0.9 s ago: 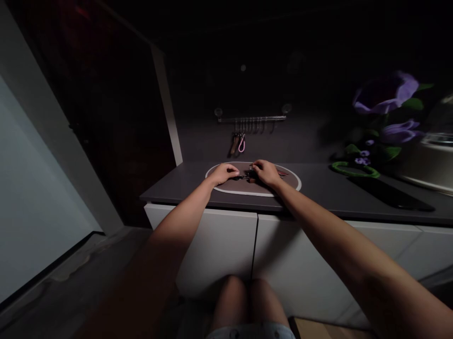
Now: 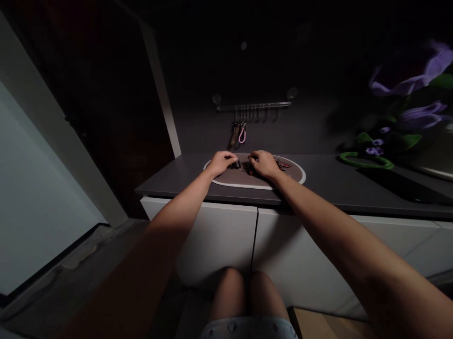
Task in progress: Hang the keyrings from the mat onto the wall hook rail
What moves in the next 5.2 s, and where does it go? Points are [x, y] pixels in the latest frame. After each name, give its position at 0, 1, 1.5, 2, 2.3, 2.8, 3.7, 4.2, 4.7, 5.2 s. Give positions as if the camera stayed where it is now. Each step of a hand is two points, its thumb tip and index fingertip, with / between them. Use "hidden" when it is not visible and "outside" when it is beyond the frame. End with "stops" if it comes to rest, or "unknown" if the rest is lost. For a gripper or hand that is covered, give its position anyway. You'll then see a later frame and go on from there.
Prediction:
small keyring with black-headed key: [238, 165] [239, 161] [242, 159] [251, 144] [254, 129] [249, 121] stops
left hand: [238, 159]/[238, 159] [239, 154]/[238, 153] [242, 156]/[241, 155] [241, 141]/[242, 147] [240, 148]/[242, 153] [241, 151]/[241, 156] [240, 151]/[241, 156] [241, 151]/[241, 156] [240, 153]/[242, 156] [245, 152]/[247, 148]
right hand: [250, 158]/[248, 158] [242, 157]/[240, 158] [245, 155]/[243, 157] [254, 139]/[254, 143] [255, 122]/[255, 127] [253, 115]/[251, 118] [252, 121]/[251, 123] [252, 121]/[250, 123] [253, 125]/[253, 123] [260, 136]/[258, 133]

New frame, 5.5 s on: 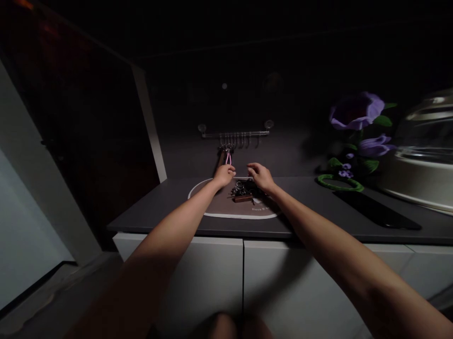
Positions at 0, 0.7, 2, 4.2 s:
small keyring with metal keys: [236, 190] [237, 187] [240, 178] [235, 149]
left hand: [235, 173]/[235, 171] [238, 183]/[237, 184] [238, 172]/[238, 172] [228, 164]/[230, 165]
right hand: [249, 169]/[246, 165] [247, 179]/[244, 179] [244, 175]/[241, 174] [236, 141]/[236, 144]

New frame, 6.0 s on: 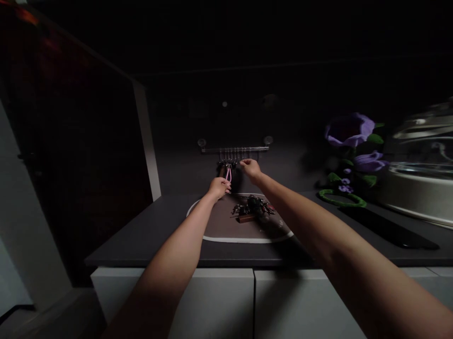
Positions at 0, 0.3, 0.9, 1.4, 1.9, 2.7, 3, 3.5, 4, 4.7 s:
keyring with silver keys: [237, 208] [237, 208] [237, 208] [235, 208] [236, 205] [241, 197] [242, 196] [243, 191] stops
left hand: [229, 184]/[231, 185] [231, 191]/[232, 190] [235, 208]/[237, 204] [235, 210]/[237, 206] [234, 207]/[236, 203] [238, 192]/[241, 190] [239, 191]/[241, 188] [241, 189]/[241, 187] [243, 190]/[243, 188] [245, 186]/[242, 185]
right hand: [238, 161]/[238, 163] [247, 173]/[245, 174] [248, 197]/[247, 199] [247, 198]/[246, 199] [247, 198]/[246, 199] [243, 196]/[241, 196] [243, 194]/[241, 194] [245, 190]/[243, 190] [245, 189]/[244, 189] [247, 187]/[247, 187]

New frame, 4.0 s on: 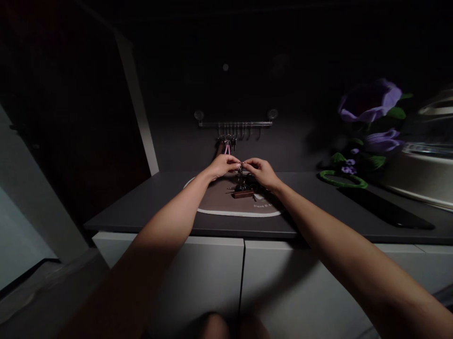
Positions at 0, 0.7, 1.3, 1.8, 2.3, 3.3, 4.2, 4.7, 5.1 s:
keyring with silver keys: [241, 170] [243, 167] [240, 161] [242, 141] [239, 141] stops
left hand: [242, 166]/[242, 165] [244, 162]/[241, 162] [240, 157]/[239, 156] [232, 156]/[232, 156] [231, 156]/[231, 157] [230, 157]/[231, 158] [246, 175]/[243, 177] [248, 183]/[243, 186] [245, 178]/[243, 179]
right hand: [243, 165]/[242, 166] [245, 163]/[246, 164] [243, 156]/[245, 157] [242, 136]/[245, 139] [239, 131]/[241, 135] [242, 140]/[242, 140] [250, 162]/[249, 160] [251, 178]/[247, 176] [251, 178]/[247, 177]

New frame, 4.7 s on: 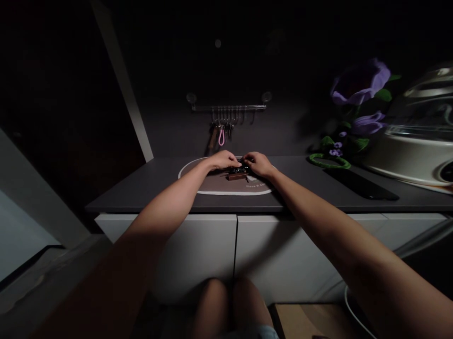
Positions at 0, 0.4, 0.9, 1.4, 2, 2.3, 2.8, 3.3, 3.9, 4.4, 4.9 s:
key bunch with brown leather strap: [237, 174] [236, 172] [234, 166] [234, 159] [237, 154] [236, 155] [238, 154] [239, 141] [237, 135] stops
left hand: [242, 166]/[237, 168] [239, 162]/[237, 162] [235, 148]/[234, 149] [231, 141]/[231, 140] [236, 142]/[234, 141] [237, 141]/[236, 141] [239, 142]/[239, 140] [232, 137]/[232, 137] [229, 138]/[229, 139] stops
right hand: [245, 161]/[242, 160] [245, 161]/[241, 161] [244, 160]/[240, 160] [243, 150]/[239, 148] [244, 145]/[240, 145] [242, 146]/[242, 145] [244, 143]/[244, 144] [245, 130]/[247, 133] unknown

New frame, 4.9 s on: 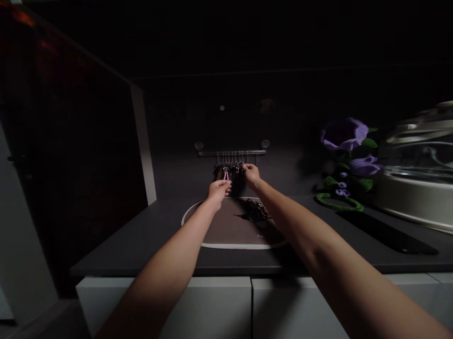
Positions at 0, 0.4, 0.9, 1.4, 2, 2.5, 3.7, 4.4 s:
key bunch with black fob: [253, 212] [253, 212] [253, 212] [253, 212] [254, 215] [251, 210] [251, 207] [252, 201]
left hand: [233, 181]/[231, 183] [234, 184]/[233, 184] [244, 194]/[244, 193] [250, 212]/[252, 210] [253, 216]/[252, 214] [250, 203]/[248, 203] [247, 194]/[244, 193] [247, 194]/[246, 191]

